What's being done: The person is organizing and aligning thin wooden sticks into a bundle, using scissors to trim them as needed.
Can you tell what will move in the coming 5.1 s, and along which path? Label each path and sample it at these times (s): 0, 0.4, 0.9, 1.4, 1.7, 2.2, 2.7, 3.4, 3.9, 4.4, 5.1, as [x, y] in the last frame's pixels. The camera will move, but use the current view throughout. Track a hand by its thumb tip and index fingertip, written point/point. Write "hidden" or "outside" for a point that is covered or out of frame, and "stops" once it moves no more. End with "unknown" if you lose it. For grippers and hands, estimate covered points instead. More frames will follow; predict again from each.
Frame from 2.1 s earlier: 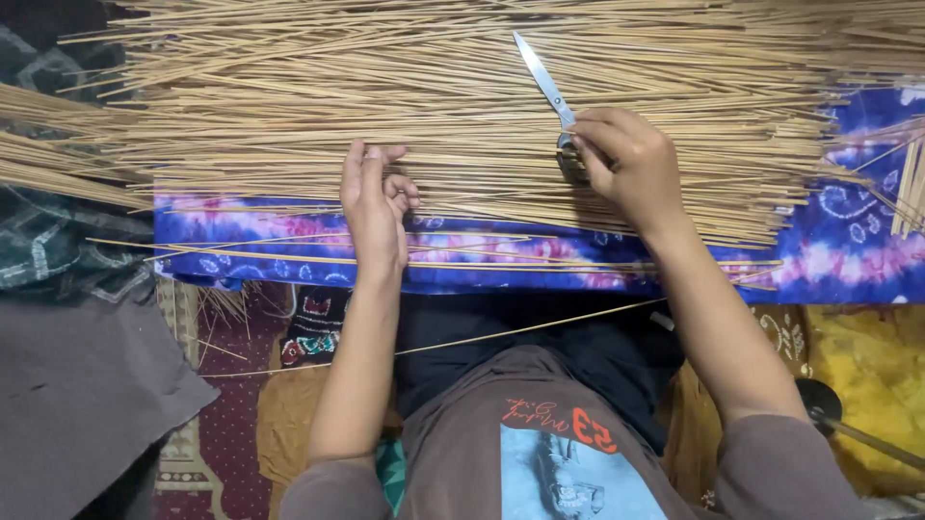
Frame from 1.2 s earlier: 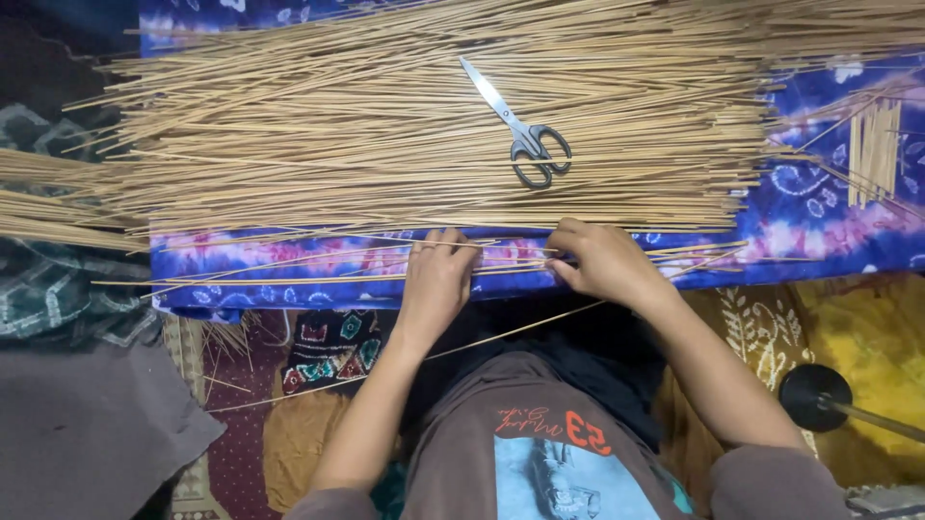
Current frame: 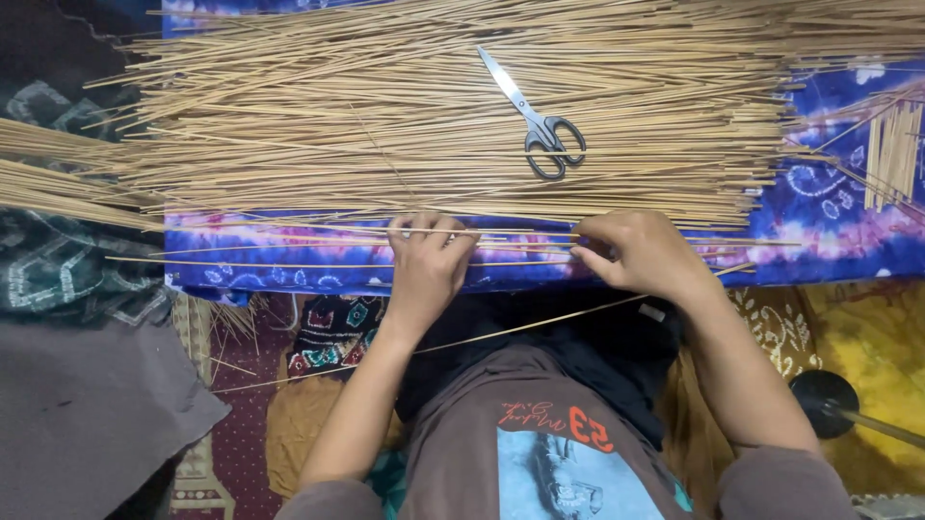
small bunch of thin wooden sticks: [441, 231] [393, 203] [382, 230] [388, 242] [399, 265] [375, 233] [396, 211] [429, 215] [439, 212] [446, 204] [448, 209]
left hand: [469, 243]/[475, 241] [418, 261]/[383, 240] [364, 205]/[396, 219] [397, 235]/[435, 284] [428, 246]/[464, 294] [462, 223]/[501, 272] [373, 201]/[406, 224] [470, 213]/[501, 230] [490, 211]/[526, 211] [487, 202]/[509, 199] [528, 210]/[527, 211]
right hand: [582, 255]/[582, 244] [574, 239]/[577, 236] [620, 241]/[635, 253] [762, 282]/[767, 279] [907, 326]/[822, 274] [734, 282]/[705, 250] [733, 265]/[720, 261] [626, 237]/[626, 244] [616, 232]/[621, 239] [636, 222]/[634, 224] [642, 216]/[644, 225]

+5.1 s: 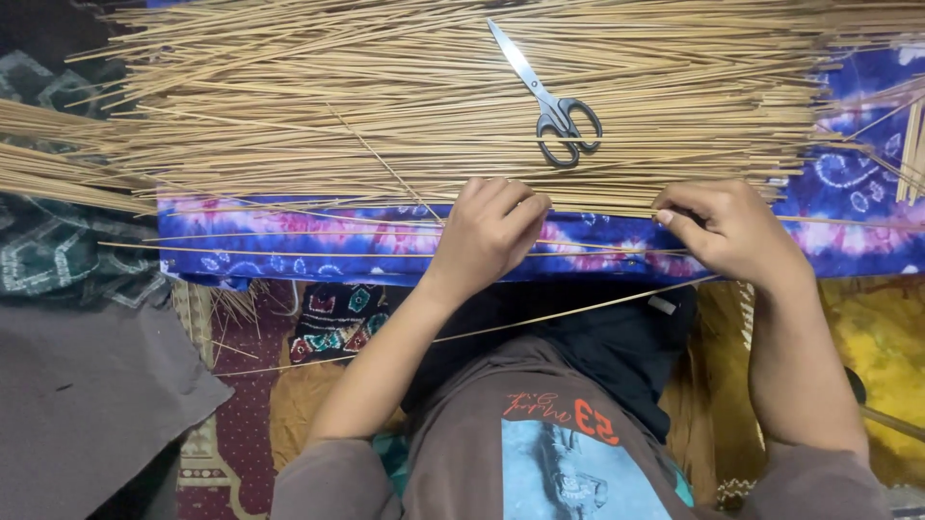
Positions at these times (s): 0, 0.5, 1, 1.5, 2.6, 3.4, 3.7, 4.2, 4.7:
black-handled scissors: [545, 100] [545, 100] [545, 100] [541, 100] [616, 299] [548, 263] [551, 263] [579, 234] [585, 156]
left hand: [541, 207]/[540, 208] [542, 205]/[532, 207] [526, 202]/[516, 203] [517, 202]/[508, 205] [530, 205]/[524, 206] [536, 237]/[521, 246] [537, 238]/[524, 246] [471, 181]/[479, 176] [500, 202]/[493, 208]
right hand: [662, 212]/[663, 221] [658, 208]/[660, 216] [610, 124]/[618, 124] [553, 138]/[584, 133] [629, 349]/[587, 340] [539, 283]/[531, 310] [537, 282]/[539, 318] [570, 257]/[570, 288] [585, 192]/[609, 190]

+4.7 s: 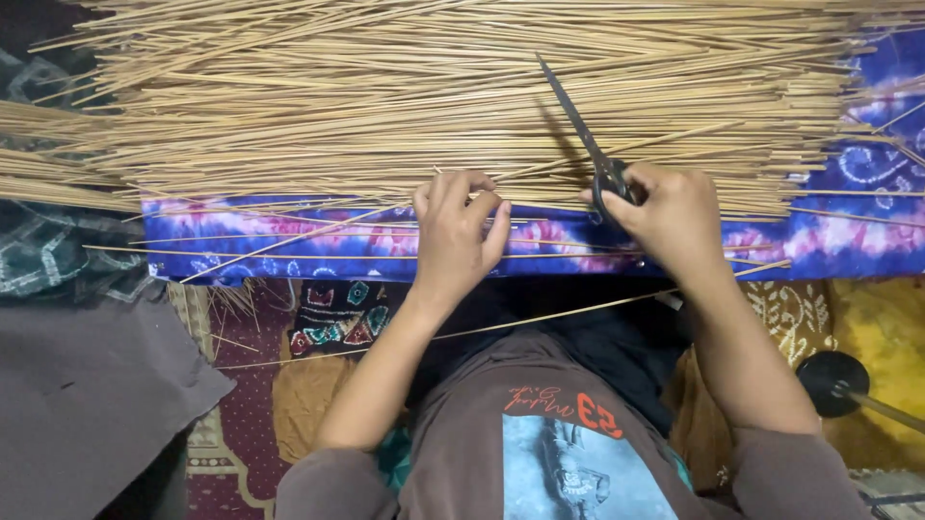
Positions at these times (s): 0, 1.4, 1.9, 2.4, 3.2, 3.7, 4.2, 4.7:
black-handled scissors: [597, 155] [523, 93] stops
small bunch of thin wooden sticks: [455, 199] [489, 143] [450, 131] hidden hidden hidden hidden hidden
small bunch of thin wooden sticks: hidden hidden [422, 257] [422, 257] [466, 255] [437, 236] [408, 189] [411, 168]
left hand: [506, 207]/[498, 212] [537, 212]/[522, 161] [302, 138]/[321, 114] [449, 227]/[453, 226] [474, 266]/[479, 256] [424, 238]/[422, 231] [385, 194]/[392, 185] [394, 176]/[401, 166]
right hand: [596, 193]/[622, 191] [664, 167]/[651, 165] [609, 135]/[602, 131] [574, 157]/[578, 143] [589, 255]/[590, 249] [634, 226]/[638, 230] [617, 170]/[618, 158] [651, 149]/[639, 127]

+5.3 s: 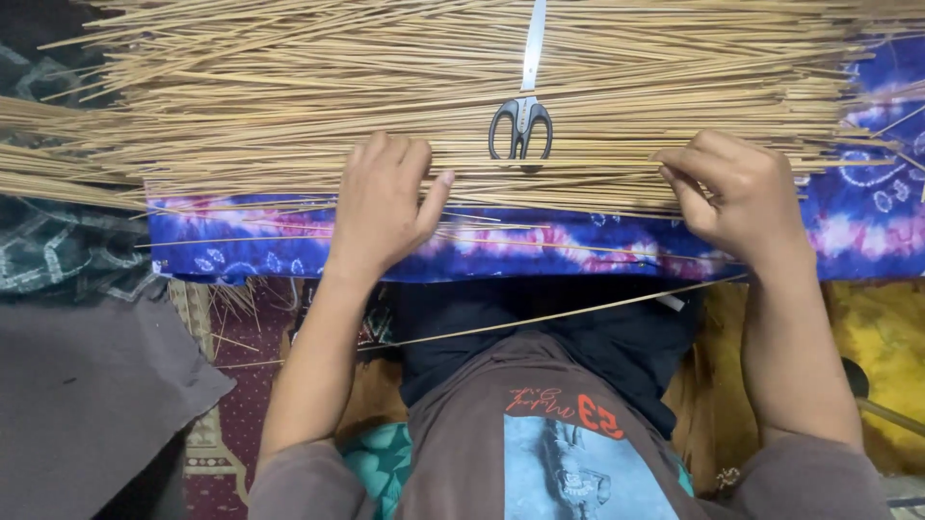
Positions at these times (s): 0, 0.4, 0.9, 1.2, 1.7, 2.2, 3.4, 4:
small bunch of thin wooden sticks: [441, 168] [433, 188] [441, 197] [448, 207] [447, 226] [464, 220] [456, 198] [449, 198]
left hand: [448, 175]/[420, 176] [457, 184]/[427, 203] [516, 195]/[491, 201] [548, 202]/[525, 202] [576, 235]/[544, 227] [563, 220]/[548, 221] [528, 177]/[513, 191] [513, 194]/[502, 202]
right hand: [668, 165]/[658, 162] [810, 126]/[772, 148] [840, 153]/[752, 116] [814, 161]/[733, 134] [825, 166]/[779, 166] [773, 171]/[740, 157] [768, 184]/[760, 198] [689, 188]/[690, 201]

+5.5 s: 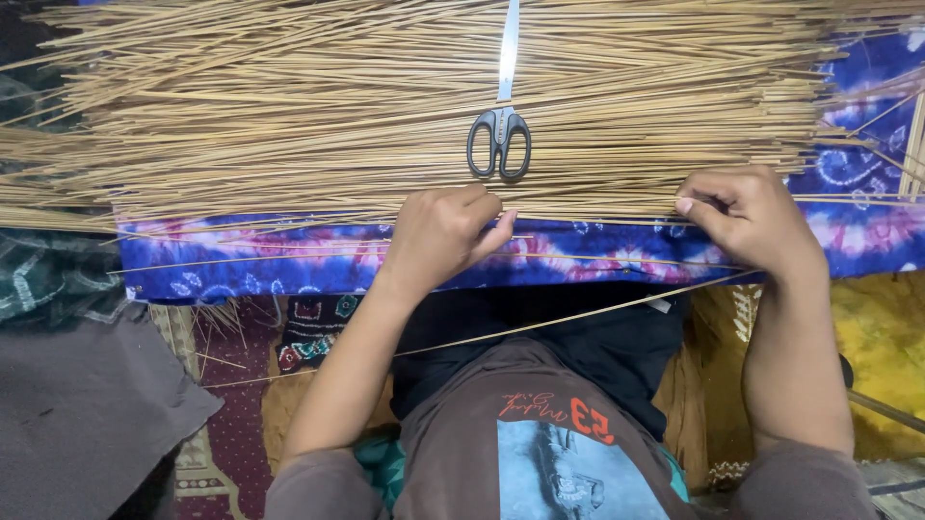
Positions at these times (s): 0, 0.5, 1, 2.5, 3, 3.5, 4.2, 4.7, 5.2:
black-handled scissors: [504, 104] [504, 104] [501, 101] [777, 12] hidden hidden [730, 32] [824, 74] [924, 118]
small bunch of thin wooden sticks: [426, 217] [421, 218] [398, 221] [417, 220] [412, 223] [416, 228] [421, 219] [425, 220] [433, 223]
left hand: [512, 210]/[475, 227] [482, 215]/[451, 234] [457, 230]/[439, 237] [472, 217]/[444, 237] [472, 224]/[448, 238] [479, 220]/[458, 229] [499, 165]/[475, 177] [480, 164]/[459, 180] [485, 203]/[463, 214]
right hand: [680, 200]/[688, 218] [645, 146]/[647, 143] [492, 149]/[527, 150] [788, 65]/[821, 64] unknown

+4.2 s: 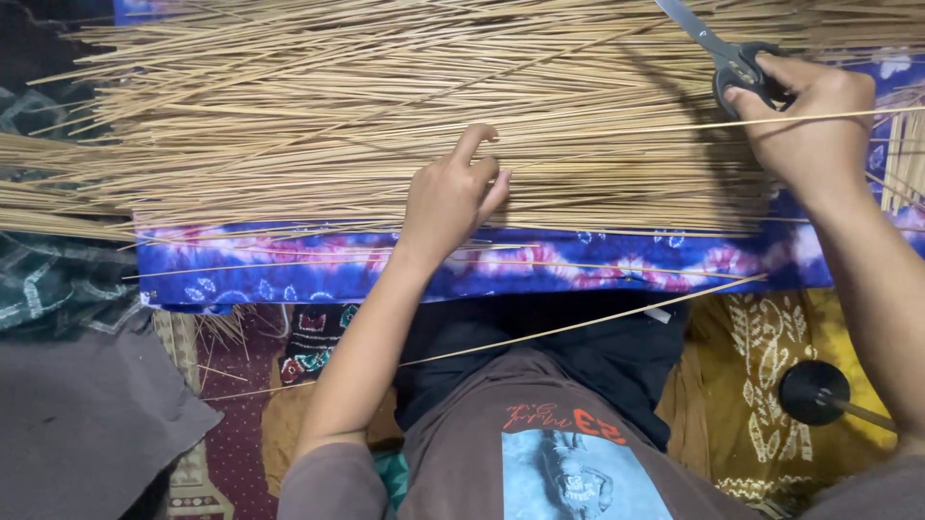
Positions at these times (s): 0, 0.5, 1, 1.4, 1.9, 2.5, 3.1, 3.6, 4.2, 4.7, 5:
black-handled scissors: [721, 53] [809, 92] [902, 132] [638, 243] [566, 296] [537, 276] [534, 274] [559, 257] [583, 240] [562, 184] [545, 113]
small bunch of thin wooden sticks: [434, 222] [437, 223] [446, 224] [445, 228] [454, 226] stops
left hand: [508, 172]/[485, 183] [491, 171]/[470, 186] [496, 206]/[474, 217] [502, 231]/[479, 243] [514, 226]/[489, 241] [513, 237]/[492, 246] [506, 232]/[495, 242] [457, 234]/[466, 233] [494, 257]/[503, 243] [500, 275]/[506, 271] [497, 266]/[502, 265]

